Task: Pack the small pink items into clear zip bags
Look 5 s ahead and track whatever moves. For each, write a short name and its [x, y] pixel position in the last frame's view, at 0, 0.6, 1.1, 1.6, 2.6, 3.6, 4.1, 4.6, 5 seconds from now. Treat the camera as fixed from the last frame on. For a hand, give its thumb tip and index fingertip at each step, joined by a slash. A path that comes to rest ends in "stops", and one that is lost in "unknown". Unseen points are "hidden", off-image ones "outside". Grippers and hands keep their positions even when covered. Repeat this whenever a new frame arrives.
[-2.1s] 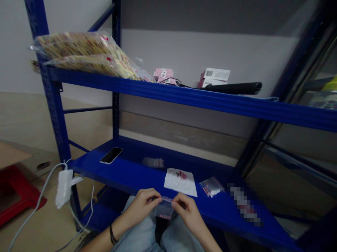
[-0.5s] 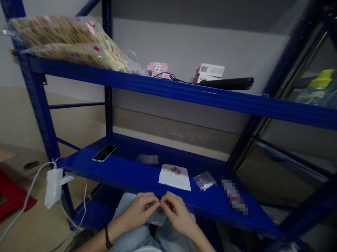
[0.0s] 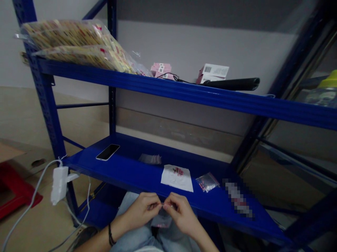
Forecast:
small clear zip bag: [162, 218] [206, 183] stops
small clear zip bag: hidden hidden [155, 160] [155, 159] [153, 175] [159, 202] [158, 185] [156, 177] [168, 173]
left hand: [162, 205]/[159, 213] [150, 175]/[150, 177] [155, 166]/[154, 155] [156, 166]/[156, 155] [153, 179]/[153, 183] [162, 220]/[170, 193] [162, 194]/[164, 179] [160, 182]/[162, 172] [174, 177]/[173, 169]
right hand: [165, 204]/[167, 211] [215, 177]/[216, 185] [193, 212]/[188, 202] [190, 203]/[187, 195] [173, 197]/[170, 199] [177, 221]/[161, 212] [184, 178]/[180, 176] [181, 174]/[178, 175] [180, 173]/[177, 175]

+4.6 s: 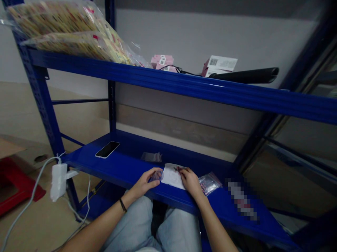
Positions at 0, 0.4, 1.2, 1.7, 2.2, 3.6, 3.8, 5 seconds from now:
small clear zip bag: [156, 176] [168, 173] [171, 172] [165, 170] [164, 171] [157, 168] [161, 172] [167, 174]
left hand: [160, 182]/[162, 171] [174, 177]/[174, 168] [177, 178]/[173, 168] [169, 169]/[169, 164] [169, 169]/[170, 166] [154, 162]/[161, 162] [162, 167]/[165, 164] [172, 177]/[171, 168]
right hand: [182, 174]/[179, 174] [181, 173]/[178, 174] [180, 165]/[178, 168] [180, 173]/[177, 173] [177, 171]/[175, 172] [184, 173]/[181, 174] [184, 168]/[181, 169] [177, 167]/[175, 169]

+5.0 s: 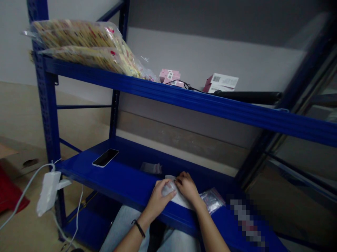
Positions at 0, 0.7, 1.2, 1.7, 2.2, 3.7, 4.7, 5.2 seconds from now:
small clear zip bag: [168, 188] [168, 188] [170, 219] [163, 244] [165, 222] [171, 227] [180, 241] [216, 202]
left hand: [174, 192]/[172, 181] [173, 190]/[171, 179] [174, 218]/[178, 204] [164, 214]/[166, 214] [163, 200]/[161, 204] [165, 213]/[164, 221] [165, 215]/[162, 223] [151, 183]/[151, 178]
right hand: [178, 180]/[176, 182] [175, 181]/[171, 184] [174, 217]/[167, 217] [167, 219]/[159, 216] [172, 206]/[170, 203] [170, 217]/[170, 219] [179, 218]/[181, 225] [222, 194]/[218, 194]

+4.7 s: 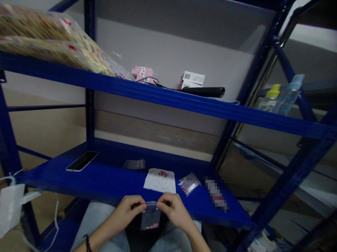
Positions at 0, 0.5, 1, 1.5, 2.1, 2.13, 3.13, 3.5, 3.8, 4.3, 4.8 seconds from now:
small clear zip bag: [151, 216] [187, 183] [186, 180] stops
small clear zip bag: hidden hidden [139, 165] [139, 164] [140, 203] [141, 203] [145, 199] [149, 174] [149, 177] [150, 178] [152, 178]
left hand: [146, 203]/[143, 211] [133, 178]/[133, 174] [138, 172]/[139, 160] [142, 174]/[143, 160] [146, 219]/[151, 196] [146, 218]/[151, 195] [148, 212]/[153, 193] [151, 172]/[153, 167] [153, 175]/[154, 168] [156, 179]/[156, 170] [156, 180]/[157, 172]
right hand: [158, 202]/[160, 208] [197, 176]/[194, 177] [195, 185]/[195, 184] [174, 191]/[173, 196] [148, 211]/[142, 211] [148, 211]/[142, 211] [170, 189]/[165, 186] [172, 174]/[168, 174] [169, 175]/[166, 176] stops

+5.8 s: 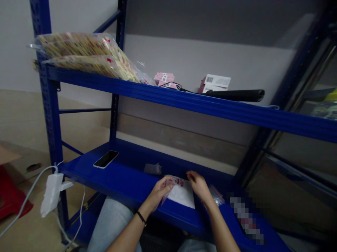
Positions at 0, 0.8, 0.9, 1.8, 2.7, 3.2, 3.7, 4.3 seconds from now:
left hand: [174, 185]/[175, 180] [172, 184]/[174, 180] [172, 184]/[174, 180] [169, 180]/[172, 178] [161, 176]/[168, 177] [162, 176]/[169, 177] [166, 179]/[170, 178] [166, 179]/[170, 178]
right hand: [188, 175]/[184, 175] [186, 184]/[182, 185] [185, 183]/[182, 185] [184, 172]/[180, 172] [184, 181]/[182, 183] [181, 180]/[182, 181] [182, 172]/[179, 174] [185, 177]/[180, 178]

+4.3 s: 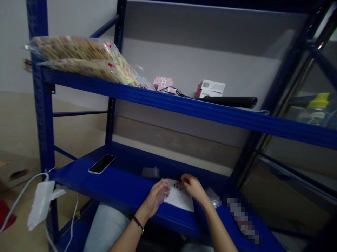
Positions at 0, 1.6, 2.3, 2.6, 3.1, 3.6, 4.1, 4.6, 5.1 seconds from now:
small clear zip bag: [165, 191] [160, 233] [163, 247] [169, 245] [208, 200] [207, 196] stops
small clear zip bag: hidden hidden hidden hidden hidden [155, 171] [163, 185] [156, 220] [158, 218]
left hand: [165, 183]/[169, 182] [160, 224]/[158, 229] [164, 231]/[162, 240] [170, 232]/[159, 241] [147, 178]/[147, 178] [157, 180]/[157, 167] [167, 197]/[170, 178] [161, 233]/[166, 218] [162, 228]/[169, 210]
right hand: [183, 181]/[179, 182] [170, 223]/[171, 230] [166, 231]/[167, 236] [171, 230]/[174, 240] [220, 195]/[219, 198] [209, 211]/[206, 207] [192, 211]/[185, 199] [164, 229]/[155, 226] [169, 223]/[162, 223]

